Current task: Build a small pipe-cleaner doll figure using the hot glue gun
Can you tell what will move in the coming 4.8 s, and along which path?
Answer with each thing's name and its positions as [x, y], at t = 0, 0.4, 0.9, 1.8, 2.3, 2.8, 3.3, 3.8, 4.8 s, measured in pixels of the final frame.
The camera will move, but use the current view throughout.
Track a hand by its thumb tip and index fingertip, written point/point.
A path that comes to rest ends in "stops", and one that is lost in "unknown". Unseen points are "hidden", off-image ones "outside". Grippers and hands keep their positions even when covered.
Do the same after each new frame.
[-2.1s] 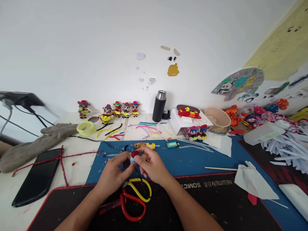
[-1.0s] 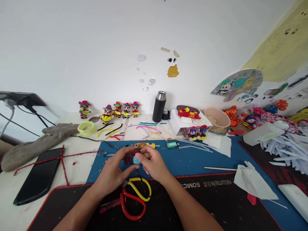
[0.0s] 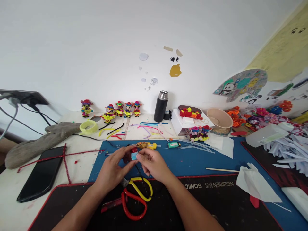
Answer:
right hand: [136, 154]/[137, 159] [134, 155]/[138, 160] [134, 156]/[136, 162] [134, 156]/[139, 162] [132, 159]/[137, 165] [132, 158]/[139, 164] [131, 159]/[138, 164] [132, 158]/[139, 164] [133, 157]/[139, 164]

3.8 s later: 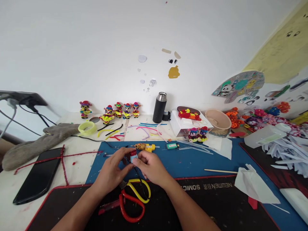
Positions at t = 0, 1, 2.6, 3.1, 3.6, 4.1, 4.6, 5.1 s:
light blue doll head with red hat: [134, 157] [134, 156] [131, 156] [131, 158] [134, 154] [138, 150] [137, 152] [135, 152]
right hand: [130, 159]/[137, 165] [131, 158]/[137, 165] [130, 161]/[134, 165] [129, 162]/[134, 166] [132, 157]/[134, 162] [137, 151]/[140, 159] [134, 153]/[139, 160] [133, 154]/[137, 158]

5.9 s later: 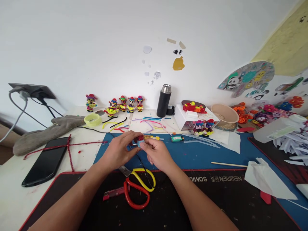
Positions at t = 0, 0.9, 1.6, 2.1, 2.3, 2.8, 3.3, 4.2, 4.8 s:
light blue doll head with red hat: [141, 141] [140, 139] [142, 141] [143, 141] [143, 141] [141, 139] [140, 138] [141, 152] [140, 152]
yellow hot glue gun: [153, 138] [153, 138] [153, 138] [153, 138] [153, 138] [153, 138] [153, 138] [151, 145] [151, 141]
left hand: [139, 145]/[143, 136] [141, 144]/[143, 132] [144, 146]/[145, 132] [143, 147]/[146, 133] [143, 146]/[145, 132] [143, 144]/[145, 130] [143, 140]/[145, 132] [143, 152]/[144, 150] [141, 152]/[142, 152]
right hand: [138, 142]/[141, 149] [144, 137]/[144, 148] [146, 137]/[139, 147] [145, 136]/[138, 146] [145, 136]/[138, 146] [145, 138]/[146, 147] [142, 141]/[144, 147] [155, 135]/[154, 141] [152, 148]/[156, 144]

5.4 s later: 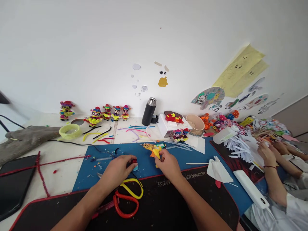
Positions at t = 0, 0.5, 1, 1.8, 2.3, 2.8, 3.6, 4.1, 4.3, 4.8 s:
yellow hot glue gun: [154, 151] [163, 156] stops
scissors with red and yellow handles: [122, 191] [122, 191] [125, 193] [100, 188] [89, 190] stops
pink lighter: [103, 209] [103, 209] hidden hidden [69, 206] [63, 204] hidden hidden hidden [53, 209]
short black pipe-cleaner piece: hidden hidden hidden hidden hidden hidden hidden hidden [116, 146] [126, 148]
left hand: [135, 162]/[137, 159] [135, 160]/[136, 158] [135, 187]/[139, 179] [108, 209]/[116, 199] [68, 206]/[83, 187] [55, 209]/[71, 202] [118, 150]/[116, 151] [116, 149]/[115, 151] [121, 146]/[120, 148] [129, 148]/[124, 148]
right hand: [156, 157]/[158, 156] [164, 161]/[166, 161] [169, 155]/[168, 161] [168, 159]/[167, 165] [166, 161]/[166, 166] [165, 161]/[165, 166] [168, 160]/[167, 166] [164, 161]/[162, 167] [156, 160]/[155, 166] [134, 146]/[133, 150]

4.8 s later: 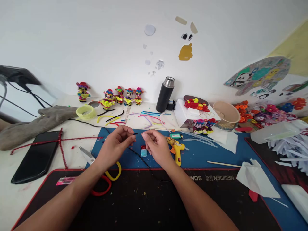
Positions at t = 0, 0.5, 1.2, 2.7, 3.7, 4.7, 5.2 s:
short black pipe-cleaner piece: [135, 134] [143, 144] [140, 146] [143, 143] [141, 143] [142, 145] [122, 131]
left hand: [138, 135]/[133, 134] [145, 145]/[140, 143] [141, 149]/[137, 154] [143, 145]/[139, 149] [141, 145]/[136, 149] [143, 146]/[140, 150] [121, 134]/[117, 137]
right hand: [144, 134]/[143, 138] [143, 141]/[142, 144] [143, 145]/[144, 149] [145, 141]/[144, 144] [148, 139]/[146, 141] [144, 144]/[143, 146] [145, 142]/[143, 145]

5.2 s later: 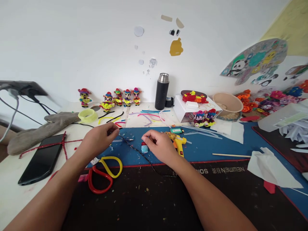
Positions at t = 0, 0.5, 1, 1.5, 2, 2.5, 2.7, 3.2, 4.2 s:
scissors with red and yellow handles: [99, 167] [99, 167] [97, 168] [102, 168] [122, 159] [132, 158] [135, 154] [139, 157] [132, 151]
short black pipe-cleaner piece: [120, 128] [118, 124] [110, 119] [105, 116] [109, 126] [131, 140] [130, 136] [131, 140] [111, 118]
left hand: [120, 131]/[116, 135] [117, 126]/[114, 132] [109, 122]/[109, 127] [103, 119]/[104, 123] [112, 129]/[109, 133] [133, 143]/[130, 144] [132, 138]/[130, 140] [132, 142]/[131, 146] [112, 119]/[110, 128]
right hand: [143, 138]/[143, 140] [129, 150]/[129, 153] [97, 188]/[105, 170] [108, 181]/[106, 174] [119, 169]/[128, 165] [124, 169]/[135, 165] [128, 165]/[138, 162] [137, 154]/[137, 157] [129, 144]/[120, 140]

